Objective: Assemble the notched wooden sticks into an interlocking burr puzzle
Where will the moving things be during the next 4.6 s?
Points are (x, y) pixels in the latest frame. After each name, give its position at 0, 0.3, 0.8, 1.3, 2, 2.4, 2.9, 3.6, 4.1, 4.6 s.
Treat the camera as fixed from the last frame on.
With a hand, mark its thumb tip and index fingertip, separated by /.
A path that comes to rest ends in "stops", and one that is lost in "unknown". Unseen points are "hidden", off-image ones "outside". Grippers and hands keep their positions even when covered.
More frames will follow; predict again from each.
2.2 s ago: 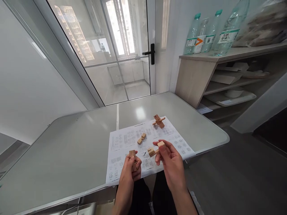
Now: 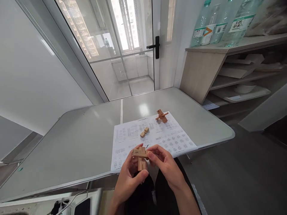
notched light wooden stick: (142, 164) (143, 162) (141, 165) (139, 167) (129, 150) (128, 150) (127, 149) (126, 151) (130, 153) (128, 153)
notched light wooden stick: (140, 153) (140, 154) (137, 157) (135, 158) (127, 144) (126, 145) (125, 145) (125, 144) (129, 148) (129, 149)
notched light wooden stick: (144, 132) (144, 132) (144, 132) (144, 132) (144, 132) (142, 136) (132, 143) (128, 147) (130, 149) (129, 150)
left hand: (148, 168)/(143, 145) (148, 167)/(143, 147) (145, 170)/(141, 150) (143, 173)/(138, 152) (133, 153)/(128, 140) (132, 154)/(128, 141) (131, 153)/(126, 140) (130, 154)/(126, 141) (132, 156)/(129, 144) (133, 158)/(131, 144)
right hand: (148, 152)/(147, 155) (148, 149)/(147, 155) (144, 153)/(143, 157) (142, 153)/(140, 157) (144, 141)/(148, 130) (139, 141)/(143, 132) (131, 141)/(137, 148) (127, 148)/(130, 154) (133, 149)/(132, 136) (131, 153)/(127, 140)

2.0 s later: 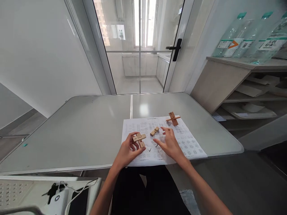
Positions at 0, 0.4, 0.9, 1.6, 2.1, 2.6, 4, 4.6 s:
notched light wooden stick: (141, 143) (139, 143) (139, 142) (138, 144) (141, 147) (140, 146) (167, 132) (185, 130)
notched light wooden stick: (139, 137) (138, 138) (136, 138) (137, 137) (141, 141) (140, 143) (167, 130) (184, 128)
notched light wooden stick: (155, 131) (153, 133) (145, 138) (141, 141) (142, 143) (141, 144) (168, 132) (185, 130)
left hand: (146, 148)/(140, 134) (144, 148)/(139, 135) (143, 147)/(138, 134) (143, 148)/(138, 134) (143, 150)/(142, 138) (144, 152)/(142, 139) (144, 151)/(142, 136) (144, 150)/(145, 143)
right hand: (155, 138)/(160, 128) (149, 137)/(153, 129) (146, 135)/(149, 143) (142, 141)/(142, 147) (145, 143)/(144, 131) (143, 147)/(140, 134) (165, 133)/(165, 136) (186, 131)/(185, 129)

